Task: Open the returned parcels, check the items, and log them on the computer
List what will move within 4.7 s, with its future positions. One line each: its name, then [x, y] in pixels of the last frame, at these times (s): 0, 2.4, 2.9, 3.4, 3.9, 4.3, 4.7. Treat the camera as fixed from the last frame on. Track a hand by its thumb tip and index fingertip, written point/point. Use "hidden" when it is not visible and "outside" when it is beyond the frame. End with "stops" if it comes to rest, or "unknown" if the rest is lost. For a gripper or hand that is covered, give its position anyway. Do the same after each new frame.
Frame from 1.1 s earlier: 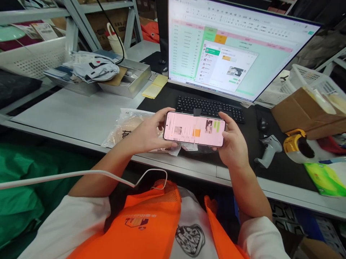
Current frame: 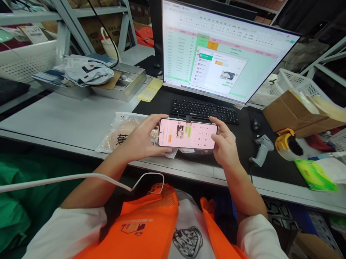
smartphone: [188, 135] [194, 133] [195, 133] [195, 133] [196, 126] [190, 111] [191, 120]
right hand: [209, 133]/[208, 119] [222, 130]/[222, 113] [225, 130]/[225, 114] [227, 131]/[224, 113] [223, 120]/[220, 118] [206, 123]/[204, 121] [205, 128]/[203, 120]

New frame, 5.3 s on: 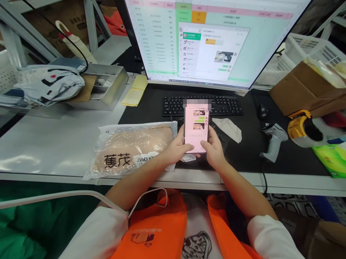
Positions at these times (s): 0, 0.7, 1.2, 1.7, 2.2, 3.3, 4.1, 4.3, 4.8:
smartphone: [196, 128] [200, 130] [200, 131] [205, 134] [205, 135] [202, 133] [196, 128] [196, 129] [199, 131]
left hand: [196, 148]/[190, 120] [194, 144]/[193, 122] [196, 146]/[195, 123] [198, 151]/[201, 127] [198, 152]/[201, 128] [196, 149]/[196, 124] [190, 138]/[192, 122] [190, 138]/[193, 122] [192, 143]/[192, 121]
right hand: [200, 140]/[201, 124] [205, 131]/[201, 133] [204, 130]/[202, 134] [212, 128]/[210, 127] [212, 127]/[209, 129] [202, 134]/[205, 123] [200, 147]/[204, 117] [201, 146]/[203, 118] [209, 137]/[203, 122]

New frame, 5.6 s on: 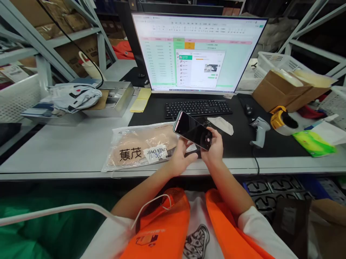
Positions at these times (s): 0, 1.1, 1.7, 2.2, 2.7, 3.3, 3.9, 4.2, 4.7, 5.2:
smartphone: [192, 130] [194, 140] [196, 140] [196, 138] [197, 121] [196, 124] [198, 126] [199, 126] [200, 127] [201, 128]
right hand: [215, 130]/[208, 127] [220, 137]/[216, 119] [220, 135]/[217, 117] [222, 134]/[217, 117] [221, 121]/[217, 116] [200, 122]/[198, 115] [199, 122]/[200, 117] [203, 120]/[202, 119] [208, 119]/[204, 120] [204, 118]/[204, 121]

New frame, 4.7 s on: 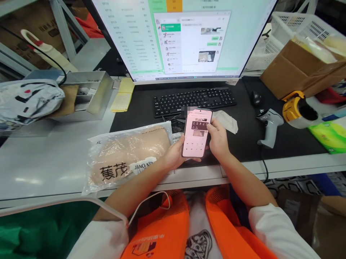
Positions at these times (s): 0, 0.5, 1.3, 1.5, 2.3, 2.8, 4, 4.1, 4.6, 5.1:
left hand: [184, 133]/[202, 135] [186, 135]/[201, 136] [186, 134]/[198, 133] [183, 133]/[198, 133] [185, 132]/[201, 134] [185, 133]/[201, 135] [184, 135]/[195, 130] stops
right hand: [207, 123]/[202, 124] [201, 123]/[201, 124] [191, 133]/[200, 119] [196, 130]/[198, 118] [200, 126]/[199, 120] [201, 125]/[200, 122] [195, 131]/[197, 116] [194, 131]/[197, 116] [198, 130]/[198, 116] [203, 126]/[200, 121]

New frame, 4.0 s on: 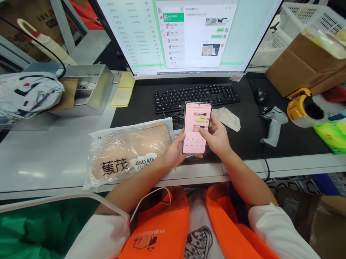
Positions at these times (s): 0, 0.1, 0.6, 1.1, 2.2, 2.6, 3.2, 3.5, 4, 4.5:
smartphone: [196, 128] [196, 128] [197, 128] [199, 130] [192, 125] stops
left hand: [186, 132]/[197, 127] [186, 133]/[197, 127] [187, 133]/[197, 127] [189, 134]/[198, 124] [191, 146]/[187, 119] [192, 140]/[185, 118] [188, 144]/[184, 117] [187, 141]/[185, 118] [186, 139]/[185, 118] [192, 146]/[187, 121]
right hand: [197, 128]/[199, 113] [197, 128]/[199, 113] [200, 127]/[200, 113] [206, 123]/[202, 118] [197, 134]/[199, 111] [192, 141]/[198, 109] [192, 144]/[198, 108] [193, 140]/[199, 110] [196, 140]/[199, 109] [196, 135]/[199, 110]

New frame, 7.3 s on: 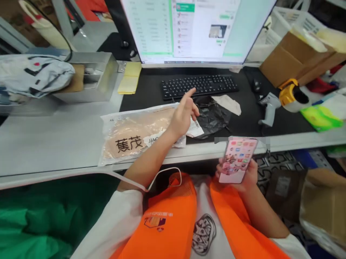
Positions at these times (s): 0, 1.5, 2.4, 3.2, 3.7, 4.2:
smartphone: [237, 160] [246, 225] hidden hidden hidden hidden
left hand: [190, 92]/[196, 87] [123, 159]/[126, 154] [105, 163]/[112, 158] [90, 120]/[95, 114] [144, 113]/[142, 114] unknown
right hand: [250, 155]/[224, 156] [238, 208]/[234, 197] [218, 178]/[218, 178] [220, 194]/[215, 183] [220, 159]/[215, 155] [177, 100]/[177, 82]

